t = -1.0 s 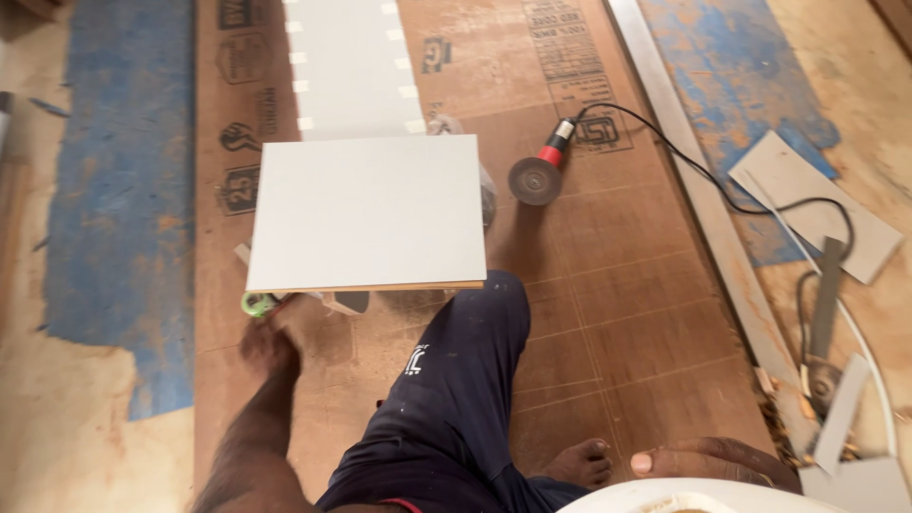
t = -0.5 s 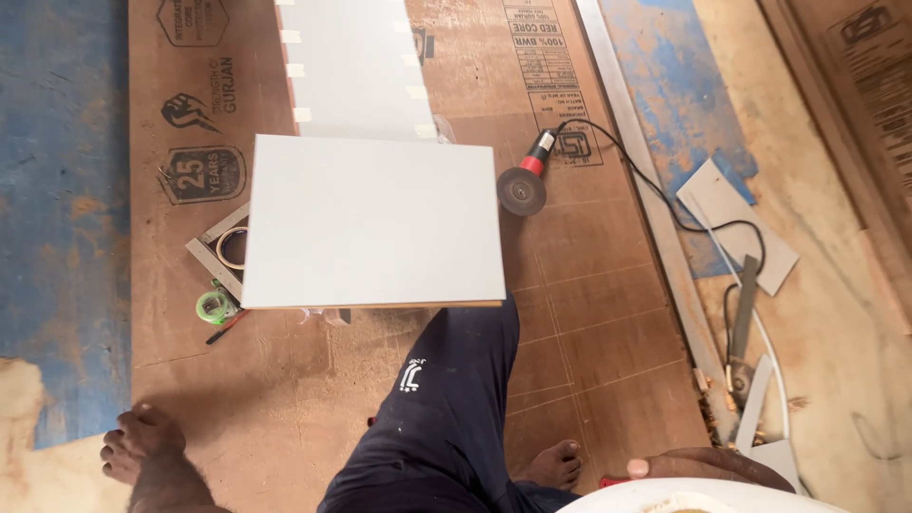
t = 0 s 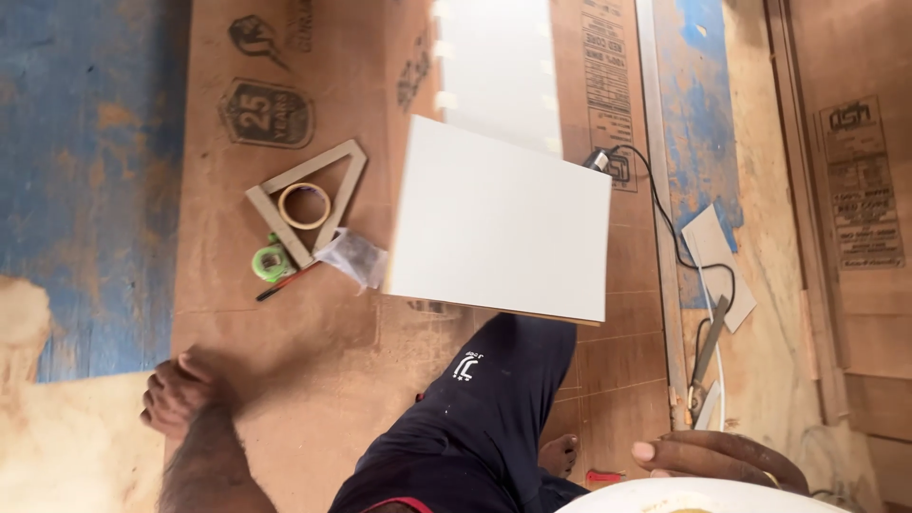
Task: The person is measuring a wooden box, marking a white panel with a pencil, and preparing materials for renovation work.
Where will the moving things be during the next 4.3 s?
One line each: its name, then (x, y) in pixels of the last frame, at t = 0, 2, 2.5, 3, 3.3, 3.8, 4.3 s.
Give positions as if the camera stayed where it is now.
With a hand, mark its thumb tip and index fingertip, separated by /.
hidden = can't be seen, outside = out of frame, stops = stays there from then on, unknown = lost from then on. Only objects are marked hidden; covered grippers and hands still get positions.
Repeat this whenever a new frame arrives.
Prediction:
right hand: (796, 407)/(788, 388) outside/(546, 510) outside/(860, 391) outside outside outside outside

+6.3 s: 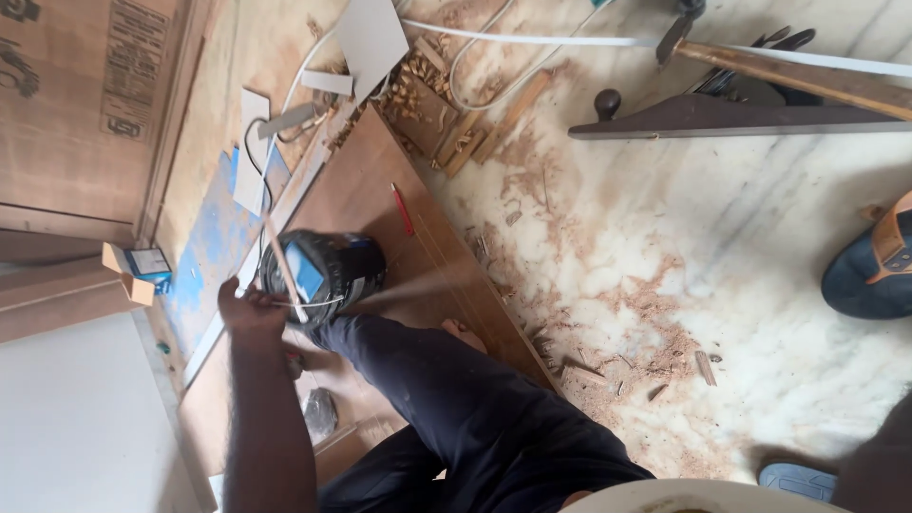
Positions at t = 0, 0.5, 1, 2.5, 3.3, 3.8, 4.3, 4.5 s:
black glue bucket with lid: (328, 274) (314, 294) (304, 314) stops
left hand: (236, 278)/(249, 288) (242, 335)/(249, 333) (294, 358)/(290, 354) (390, 499)/(378, 465) (404, 456)/(405, 442) (378, 470)/(381, 453) (272, 439)/(263, 423) (373, 406)/(338, 382)

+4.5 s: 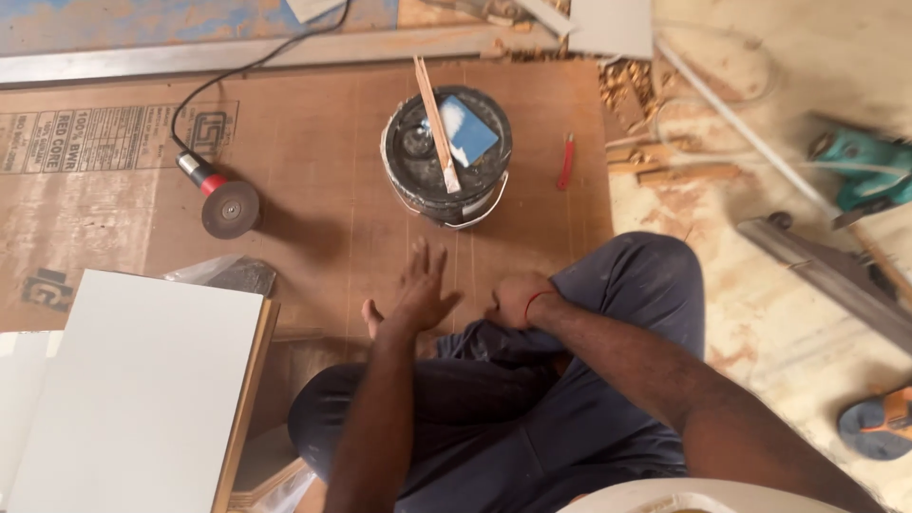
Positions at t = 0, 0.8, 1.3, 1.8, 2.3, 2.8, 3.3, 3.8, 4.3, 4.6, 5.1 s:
left hand: (458, 279)/(441, 234) (477, 288)/(467, 258) (476, 294)/(469, 263) (462, 303)/(456, 264) (477, 300)/(466, 270) (478, 314)/(467, 284) (481, 311)/(470, 279) stops
right hand: (487, 307)/(502, 301) (520, 166)/(521, 134) (524, 157)/(529, 154) (507, 179)/(519, 163) (507, 188)/(510, 182) (479, 245)/(476, 242) (500, 206)/(499, 193) (500, 209)/(503, 200) (502, 211)/(504, 196) (501, 214)/(499, 193) (494, 222)/(497, 207)

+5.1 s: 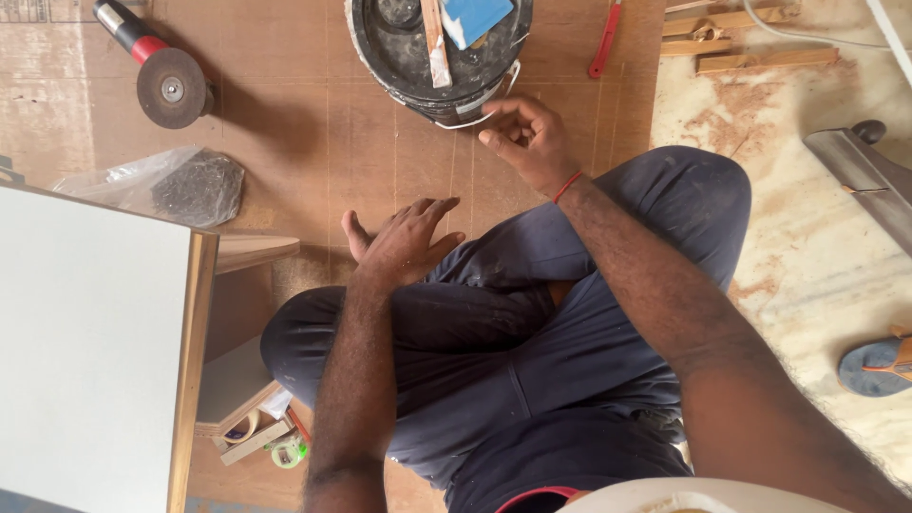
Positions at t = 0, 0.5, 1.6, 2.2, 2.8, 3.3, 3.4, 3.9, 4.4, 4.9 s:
right hand: (487, 137)/(491, 116) (466, 184)/(458, 160) (483, 160)/(480, 138) (490, 131)/(491, 98) (494, 126)/(492, 99) (461, 185)/(459, 181) (480, 148)/(483, 143) (483, 143)/(482, 132) (475, 115)/(483, 103) (474, 99)/(488, 99)

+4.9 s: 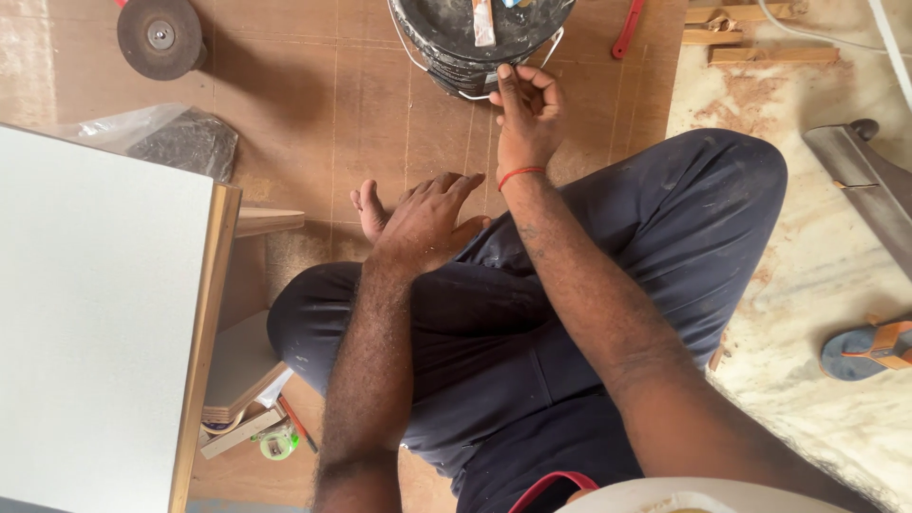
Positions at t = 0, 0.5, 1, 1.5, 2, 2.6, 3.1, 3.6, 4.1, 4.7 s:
left hand: (486, 225)/(477, 174) (484, 224)/(476, 174) (483, 223)/(474, 172) (482, 224)/(474, 174) (479, 220)/(469, 180) (479, 223)/(469, 170) (480, 216)/(466, 161) (478, 216)/(466, 172) (479, 101)/(473, 92) (495, 105)/(477, 82)
right hand: (504, 70)/(516, 73) (499, 71)/(504, 82) (484, 126)/(502, 136) (490, 96)/(496, 91) (458, 83)/(470, 86) (482, 82)/(489, 82) (484, 69)/(491, 82) (474, 68)/(479, 79) (629, 107)/(646, 79) (622, 124)/(633, 110)

